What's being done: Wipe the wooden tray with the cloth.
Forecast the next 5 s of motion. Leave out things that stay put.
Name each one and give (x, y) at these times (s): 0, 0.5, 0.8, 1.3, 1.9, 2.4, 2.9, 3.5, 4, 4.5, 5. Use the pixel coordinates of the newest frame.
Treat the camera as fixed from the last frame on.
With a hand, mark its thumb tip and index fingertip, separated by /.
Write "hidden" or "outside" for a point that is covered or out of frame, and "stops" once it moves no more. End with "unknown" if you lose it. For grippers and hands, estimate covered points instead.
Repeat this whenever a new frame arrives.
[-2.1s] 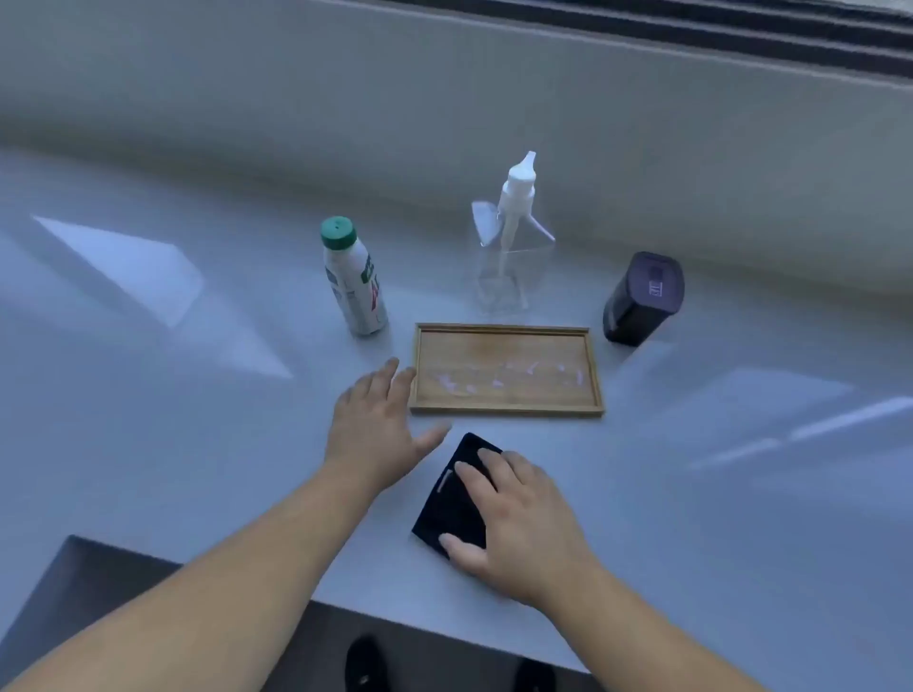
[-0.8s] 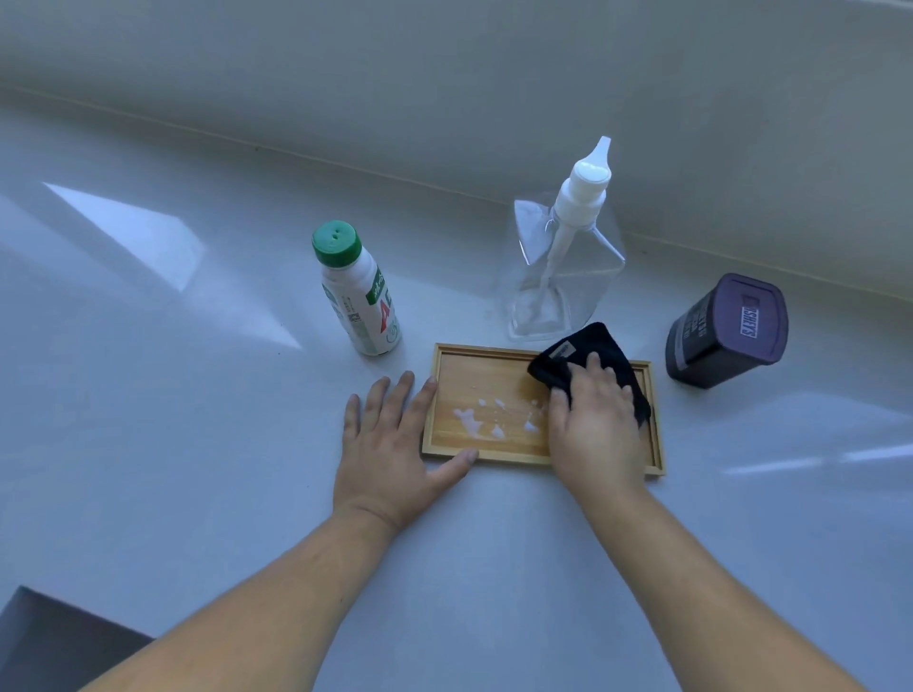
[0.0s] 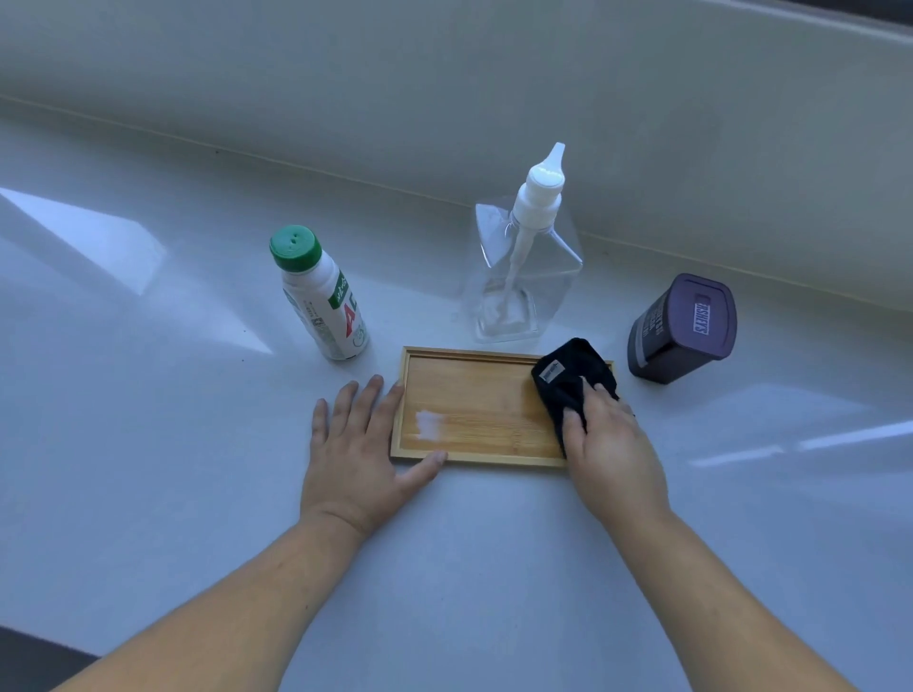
black cloth: (571, 382) (433, 398) (537, 421) (424, 403) (501, 435) (440, 416) (399, 434) (533, 412) (572, 387) (482, 383) (538, 461)
right hand: (575, 411)/(586, 382) (426, 433)/(421, 428) (544, 441)/(527, 443) (417, 419)/(434, 437) (518, 434)/(530, 449) (451, 423)/(456, 432) (417, 431)/(432, 447) (580, 395)/(575, 414) (518, 419)/(530, 389) (462, 429)/(454, 400) (515, 542)/(503, 507)

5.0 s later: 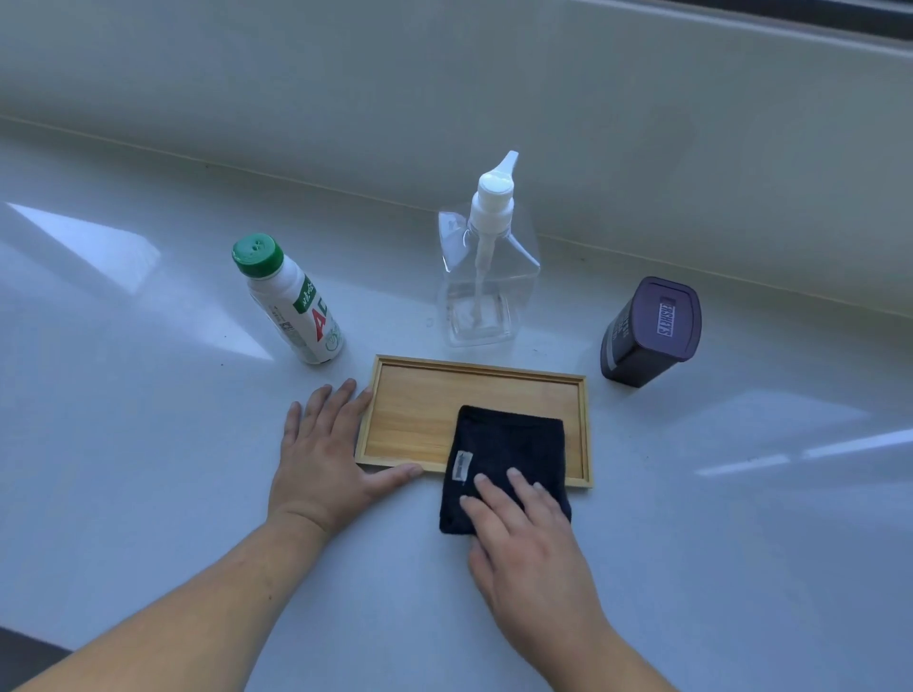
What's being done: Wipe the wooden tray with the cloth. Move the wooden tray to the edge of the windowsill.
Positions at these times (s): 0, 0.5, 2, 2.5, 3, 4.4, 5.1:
black cloth: (506, 464) (534, 396) (447, 580) (433, 565) stops
wooden tray: (475, 419) (475, 419) (475, 419) (469, 418) (598, 481) (782, 365) (744, 344)
left hand: (416, 460)/(364, 389) (416, 462)/(366, 391) (413, 460)/(363, 393) (383, 404)/(379, 381) (497, 471)/(503, 443) (824, 325)/(800, 330) (802, 315)/(745, 297)
right hand: (475, 543)/(468, 509) (551, 380)/(545, 383) (438, 646)/(423, 656) (584, 392)/(580, 394) (791, 487)/(734, 483) outside outside

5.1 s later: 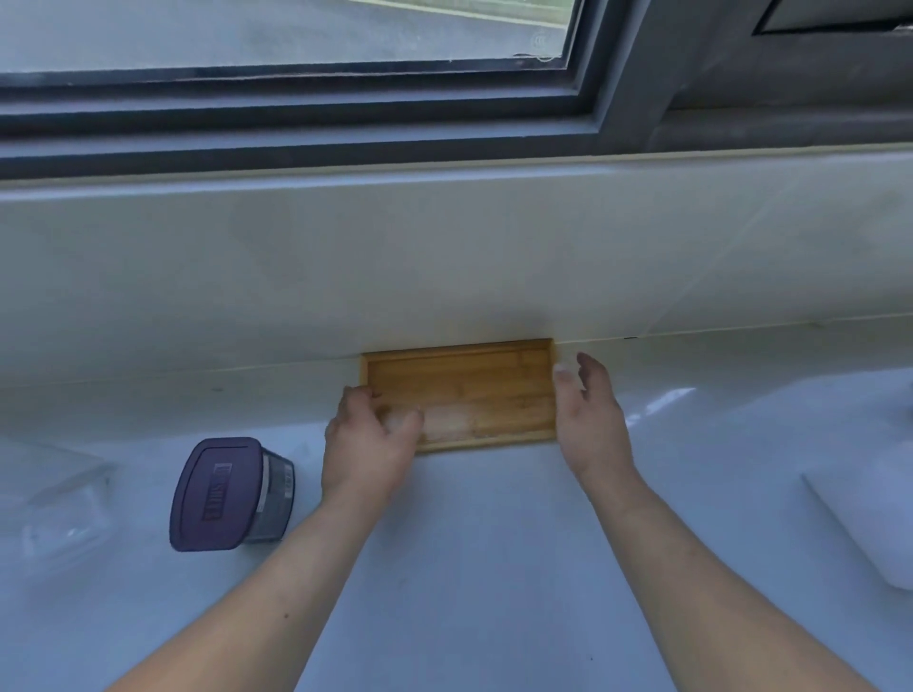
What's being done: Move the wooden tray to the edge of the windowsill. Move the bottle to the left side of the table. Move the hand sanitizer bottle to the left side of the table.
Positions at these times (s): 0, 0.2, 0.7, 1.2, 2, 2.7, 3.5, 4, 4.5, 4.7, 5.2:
wooden tray: (459, 395) (465, 393) (478, 377) stops
left hand: (410, 407)/(374, 391) (413, 445)/(392, 414) (166, 639)/(118, 548) outside outside outside unknown
right hand: (561, 365)/(574, 353) (539, 437)/(565, 398) (235, 632)/(307, 496) outside outside outside unknown

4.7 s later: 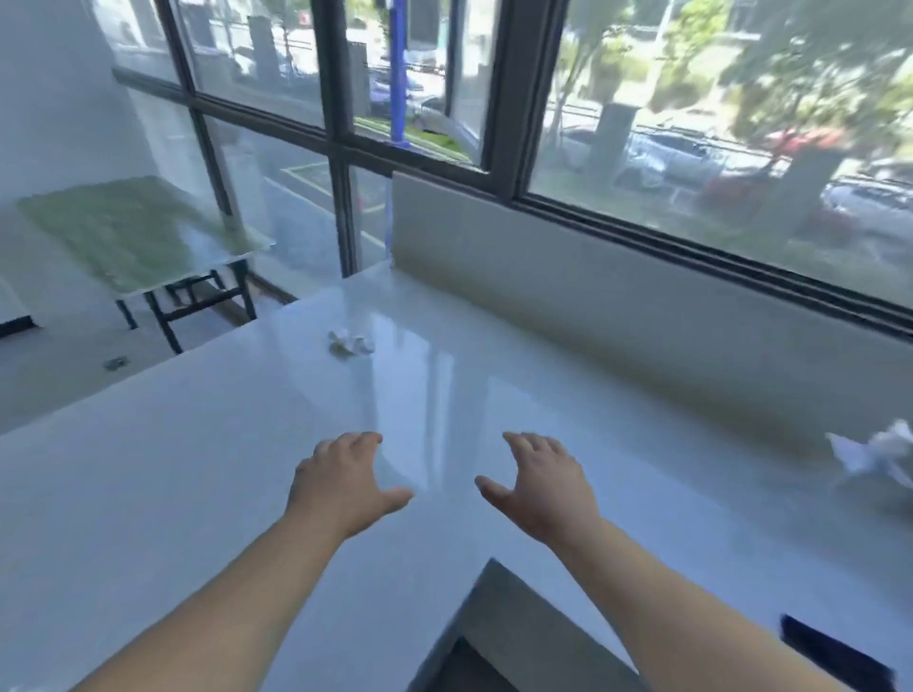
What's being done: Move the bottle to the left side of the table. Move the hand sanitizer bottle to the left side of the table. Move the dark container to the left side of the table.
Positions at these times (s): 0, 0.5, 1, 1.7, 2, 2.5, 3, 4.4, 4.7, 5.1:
clear pump bottle: (877, 464) (877, 464) (879, 473) (712, 396) (516, 376) (167, 477) (89, 536) hidden hidden hidden
left hand: (410, 488)/(376, 435) (810, 485)/(769, 427) (902, 497)/(858, 423) (722, 419)/(684, 361) (525, 404)/(485, 350) (179, 512)/(100, 462) (98, 574)/(9, 527) (688, 425)/(658, 384) outside/(885, 474) outside
right hand: (480, 476)/(508, 433) (884, 538)/(908, 529) (905, 521)/(895, 526) (726, 432)/(715, 435) (534, 413)/(526, 419) (228, 505)/(224, 513) (160, 552)/(156, 563) (733, 451)/(746, 439) outside outside

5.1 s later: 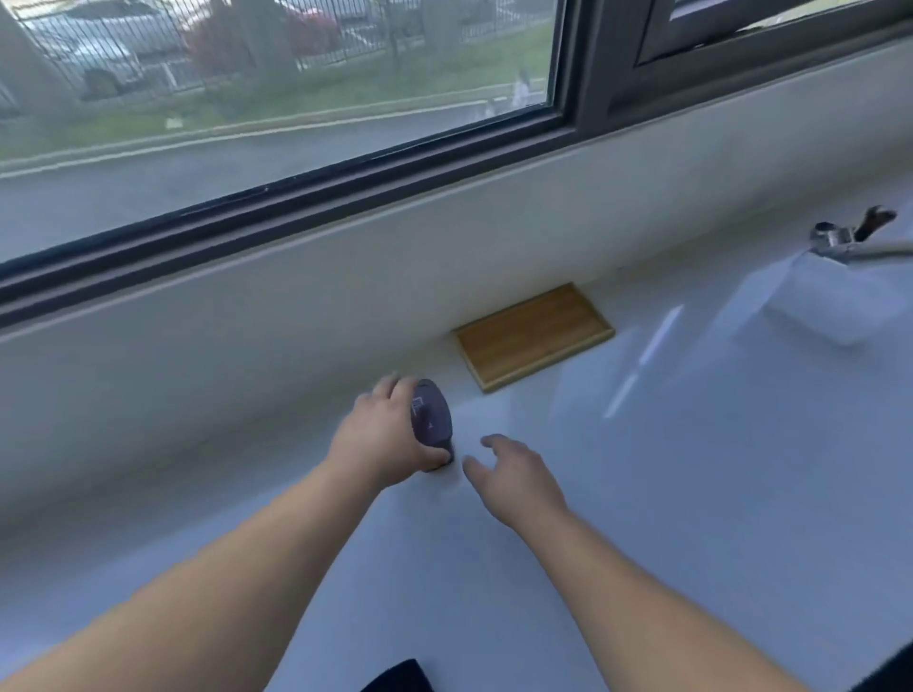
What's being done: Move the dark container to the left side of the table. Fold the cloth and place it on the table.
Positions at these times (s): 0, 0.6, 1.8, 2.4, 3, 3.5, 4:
dark purple container: (431, 421) (390, 447) hidden hidden hidden hidden hidden
left hand: (449, 456)/(420, 379) (404, 475)/(374, 397) unknown
right hand: (467, 456)/(485, 440) (419, 464)/(409, 477) unknown

